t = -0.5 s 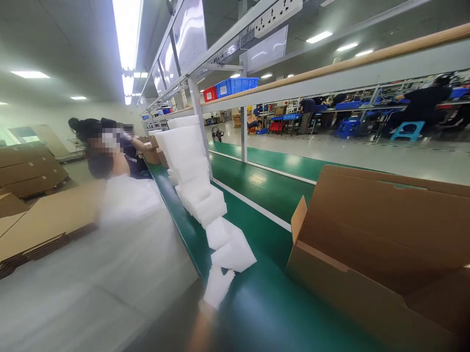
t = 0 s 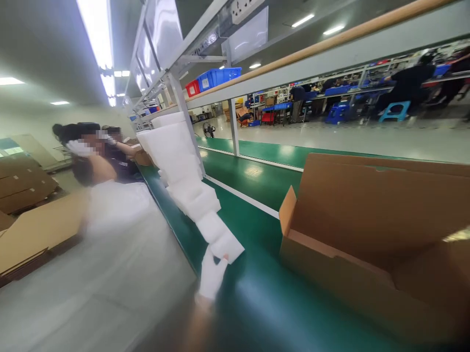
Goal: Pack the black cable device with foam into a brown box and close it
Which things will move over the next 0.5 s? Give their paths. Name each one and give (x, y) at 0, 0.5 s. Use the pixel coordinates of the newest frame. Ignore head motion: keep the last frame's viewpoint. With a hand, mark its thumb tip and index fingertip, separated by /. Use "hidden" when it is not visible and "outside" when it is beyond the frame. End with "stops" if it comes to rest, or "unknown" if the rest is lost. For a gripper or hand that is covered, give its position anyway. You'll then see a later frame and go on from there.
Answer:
white notched foam block: (226, 246) (222, 224)
left hand: (223, 254)/(219, 245) (220, 245)/(211, 229)

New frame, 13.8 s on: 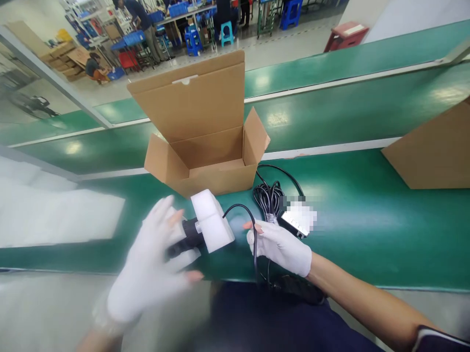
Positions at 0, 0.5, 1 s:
white foam block with round hole: (212, 220) (225, 223) (226, 225)
left hand: (194, 261)/(175, 210) (221, 233)/(218, 204) (220, 222)/(214, 202)
right hand: (256, 226)/(246, 229) (239, 278)/(237, 285) (225, 262)/(230, 268)

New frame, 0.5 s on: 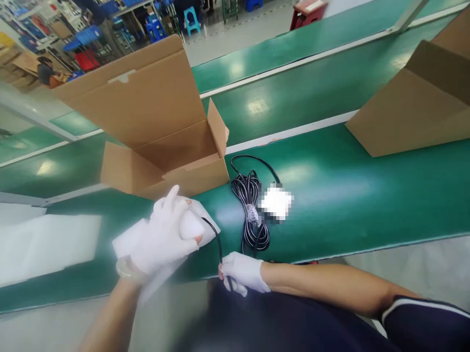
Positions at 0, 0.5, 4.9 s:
white foam block with round hole: (200, 223) (204, 229) (164, 134)
white notched foam block: (140, 252) (142, 249) (164, 159)
left hand: (196, 234)/(191, 206) (195, 223)/(187, 204) unknown
right hand: (223, 273)/(221, 281) (211, 259)/(217, 264) (188, 154)/(200, 154)

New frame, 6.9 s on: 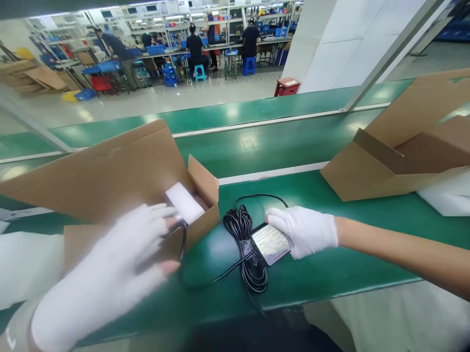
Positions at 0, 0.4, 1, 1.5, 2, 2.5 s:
black power adapter with white label: (272, 242) (247, 210) (144, 205) (163, 223) (162, 222) (156, 216)
left hand: (173, 259)/(179, 220) (173, 229)/(185, 248) (163, 210)/(161, 220) (156, 230)/(158, 237) (152, 236)/(158, 244) (142, 235)/(150, 237)
right hand: (286, 242)/(272, 226) (243, 222)/(251, 163) (155, 201)/(147, 190) (157, 213)/(152, 210) (148, 212)/(148, 208) unknown

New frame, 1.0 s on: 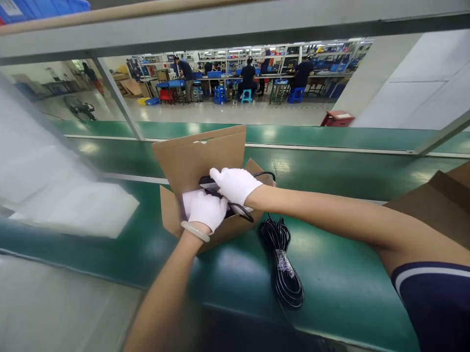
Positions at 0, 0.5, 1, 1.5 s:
black power adapter with white label: (214, 187) (218, 208) (217, 207) (216, 200)
left hand: (223, 197)/(216, 205) (214, 211)/(211, 218) (210, 215)/(211, 223) (205, 210)/(208, 215)
right hand: (221, 187)/(216, 177) (212, 199)/(208, 196) (204, 197)/(204, 193) unknown

